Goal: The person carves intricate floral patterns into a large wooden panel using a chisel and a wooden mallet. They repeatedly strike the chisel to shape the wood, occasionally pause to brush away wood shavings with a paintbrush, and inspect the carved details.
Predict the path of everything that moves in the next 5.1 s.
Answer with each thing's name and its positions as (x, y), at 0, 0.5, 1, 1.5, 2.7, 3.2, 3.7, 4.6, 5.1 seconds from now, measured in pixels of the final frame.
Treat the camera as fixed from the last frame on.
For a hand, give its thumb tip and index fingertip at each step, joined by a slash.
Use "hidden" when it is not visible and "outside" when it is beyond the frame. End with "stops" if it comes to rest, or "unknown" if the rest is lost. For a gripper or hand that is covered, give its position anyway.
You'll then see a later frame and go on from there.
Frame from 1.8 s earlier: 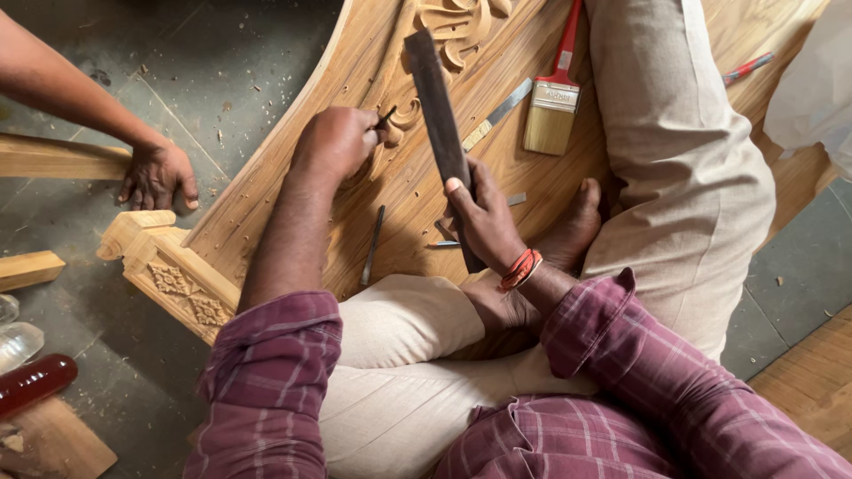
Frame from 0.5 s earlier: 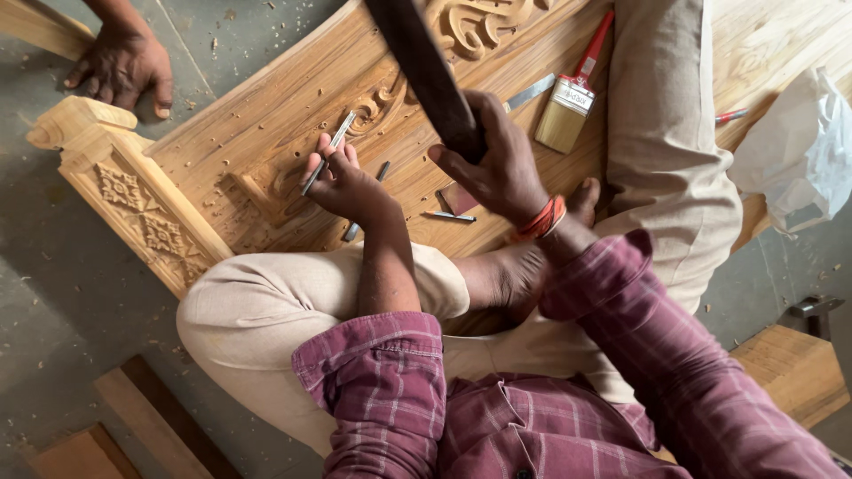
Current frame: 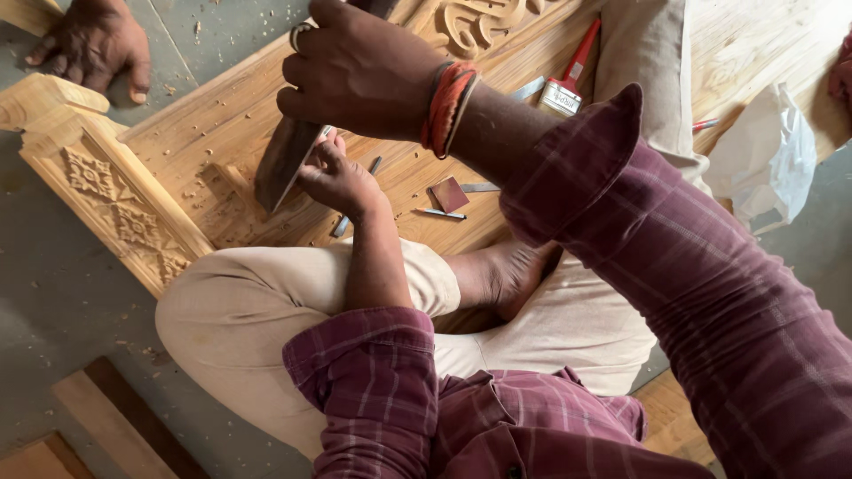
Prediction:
dark wooden mallet bar: (313, 100) (287, 130) (299, 111) (291, 112) (265, 92) (269, 76) (272, 64) hidden hidden
long thin metal chisel: (324, 136) (314, 139) (314, 141) hidden (299, 109) (304, 102) (320, 98) (322, 77) (337, 76)
left hand: (317, 140)/(312, 138) (321, 133)/(316, 137) (320, 128)/(310, 127) (320, 127)/(311, 128) (313, 111)/(308, 107) (312, 104)/(306, 91) (314, 88)/(310, 83) (319, 63)/(317, 59) (327, 59)/(335, 59)
right hand: (315, 99)/(311, 90) (299, 107)/(304, 93) (304, 103)/(311, 92) (299, 102)/(304, 92) (291, 77)/(293, 58) unknown

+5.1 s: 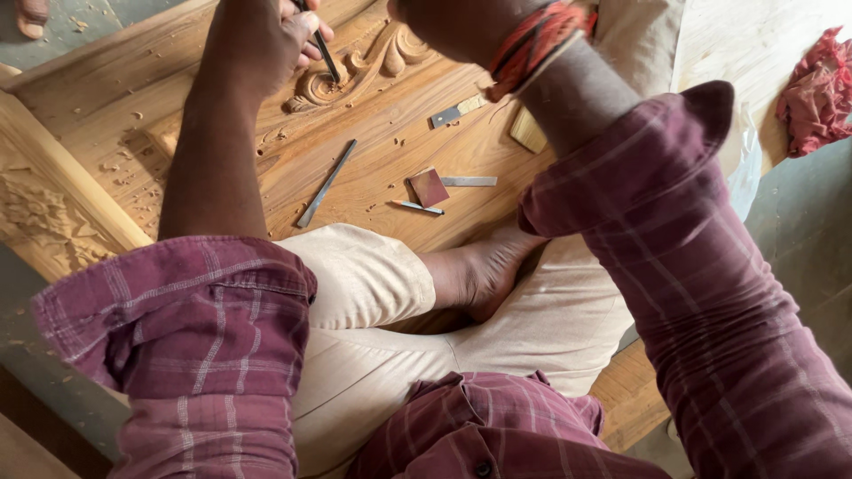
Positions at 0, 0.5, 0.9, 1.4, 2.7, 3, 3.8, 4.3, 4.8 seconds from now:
dark wooden mallet bar: hidden hidden (461, 17) (464, 32) (519, 103) (508, 102) (507, 62) (499, 66) (538, 106)
long thin metal chisel: (317, 35) (329, 45) (332, 44) (343, 48) (349, 26) (348, 33) hidden hidden hidden
left hand: (307, 13)/(316, 14) (319, 14)/(329, 24) (326, 30)/(323, 27) (340, 23)/(347, 24) (345, 29)/(337, 29) (343, 37)/(340, 30) (352, 47)/(339, 39) unknown

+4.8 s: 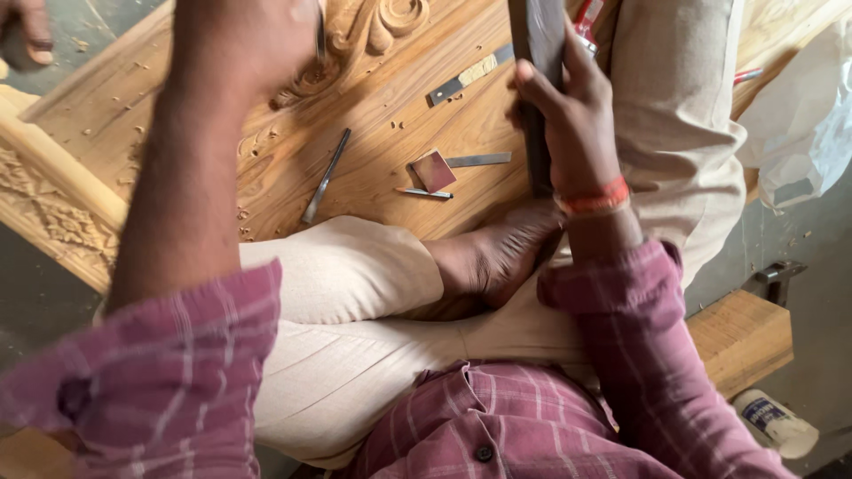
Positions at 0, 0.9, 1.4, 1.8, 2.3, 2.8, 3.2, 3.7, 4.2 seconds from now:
dark wooden mallet bar: (539, 60) (571, 96) (558, 93) (543, 88) (529, 84) (471, 26) outside outside (293, 5)
metal gouge chisel: (326, 176) (323, 139) (324, 131) (258, 34) (267, 30) (269, 25) (282, 38) (261, 26) (289, 45)
right hand: (518, 70)/(537, 26) (557, 129)/(564, 89) (544, 128)/(557, 79) (531, 119)/(542, 73) (520, 120)/(529, 80) (467, 115)/(505, 28) (331, 35)/outside (352, 65)/outside (348, 37)/outside

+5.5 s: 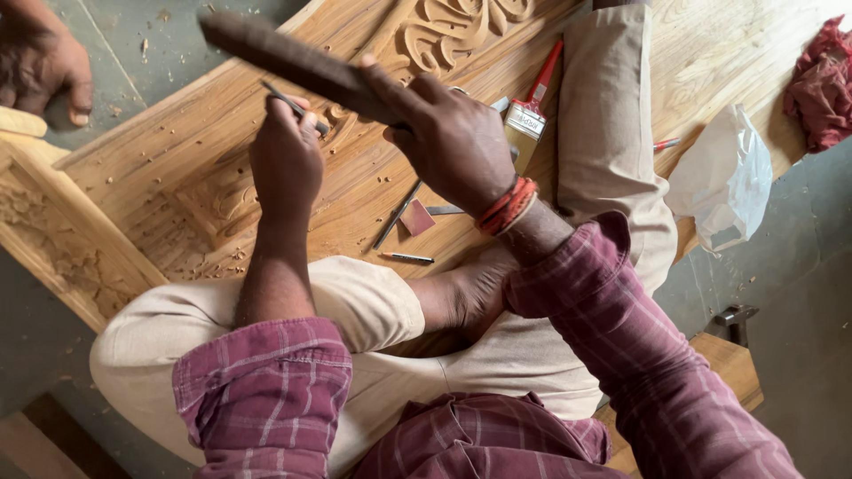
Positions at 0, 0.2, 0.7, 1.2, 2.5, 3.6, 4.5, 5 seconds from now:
dark wooden mallet bar: (349, 88) (377, 76) (362, 85) (318, 89) (412, 108) (453, 141) (359, 117) (343, 111)
metal gouge chisel: (296, 108) (282, 103) (294, 106) (307, 114) (314, 102) (287, 98) (287, 115) hidden
left hand: (312, 109)/(302, 105) (301, 108)/(294, 103) (310, 112)/(301, 104) (316, 117)/(298, 104) (307, 103)/(303, 102) (303, 110)/(294, 101) (304, 112)/(288, 106) (300, 122)/(287, 118)
right hand: (384, 139)/(372, 56) (398, 142)/(405, 53) (391, 147)/(395, 60) (366, 135)/(338, 63) (423, 169)/(442, 97) (451, 197)/(479, 141) (385, 160)/(377, 88) (376, 146)/(351, 86)

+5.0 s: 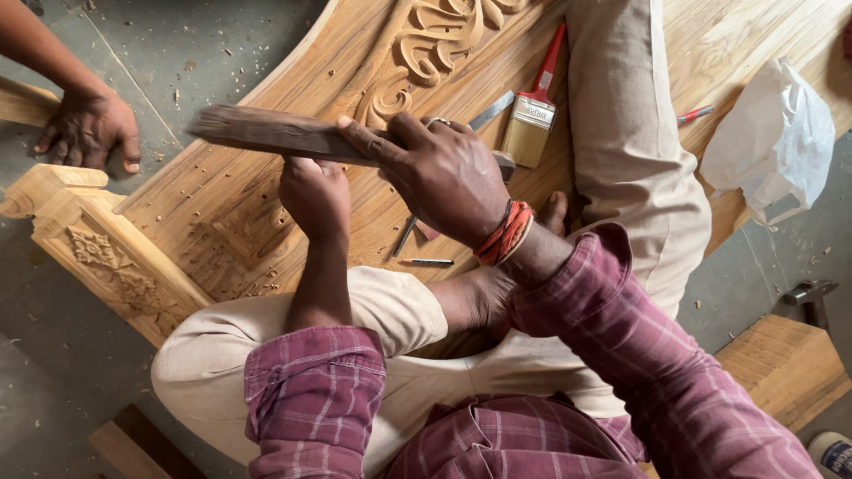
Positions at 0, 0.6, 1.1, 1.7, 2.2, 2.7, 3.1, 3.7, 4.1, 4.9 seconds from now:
dark wooden mallet bar: (343, 144) (339, 141) (355, 144) (566, 139) (565, 137) (556, 134) (524, 126) (439, 75) (440, 77) (514, 157)
long thin metal chisel: (406, 232) (406, 232) (406, 232) (406, 232) (432, 221) (308, 132) (344, 101) (350, 96) (360, 95) (303, 184)
metal gouge chisel: hidden hidden hidden (358, 199) (365, 217) stops
left hand: (322, 154)/(310, 153) (318, 157)/(308, 152) (325, 147)/(311, 151) (347, 219)/(342, 217) (405, 233)/(405, 234) (334, 148)/(326, 139) (350, 114)/(345, 105) (343, 112)/(348, 101) (353, 115)/(358, 101) (310, 177)/(306, 178)
right hand: (379, 170)/(346, 121) (383, 181)/(348, 114) (384, 164)/(347, 115) (552, 162)/(550, 152) (556, 164)/(554, 154) (540, 165)/(539, 150) (507, 170)/(518, 135) (424, 111)/(429, 31) (442, 117)/(445, 49) (512, 187)/(510, 155)

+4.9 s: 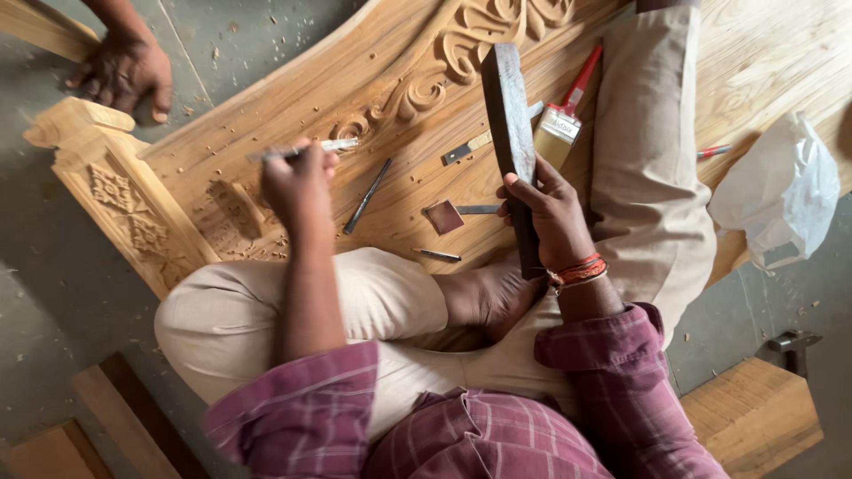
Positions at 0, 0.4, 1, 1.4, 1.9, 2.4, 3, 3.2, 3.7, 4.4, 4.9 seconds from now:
dark wooden mallet bar: (516, 153) (521, 163) (528, 163) (557, 146) (517, 140) (512, 129) stops
long thin metal chisel: (304, 150) (310, 181) (352, 174) (406, 203) (398, 198) (395, 212) stops
red-handled paintbrush: (560, 120) (560, 120) (560, 120) (560, 120) (560, 120) (561, 112) (343, 85) (274, 122) (296, 101) (260, 160) (293, 95)
left hand: (312, 142)/(308, 143) (317, 171)/(310, 170) (366, 173)/(358, 165) (400, 215)/(395, 217) (420, 219)/(408, 211) (453, 248)/(451, 235) (145, 118)/(141, 112) (130, 121)/(127, 116) (133, 129)/(130, 121) (113, 130)/(110, 122) (105, 126)/(101, 117)
right hand: (510, 180)/(513, 150) (510, 196)/(524, 157) (519, 194)/(530, 157) (537, 178)/(544, 156) (495, 173)/(535, 143) (557, 138)/(601, 91) (369, 107)/(381, 87) (319, 126)/(329, 96) (327, 107)/(336, 56) (316, 155)/(301, 130) (338, 94)/(323, 87)

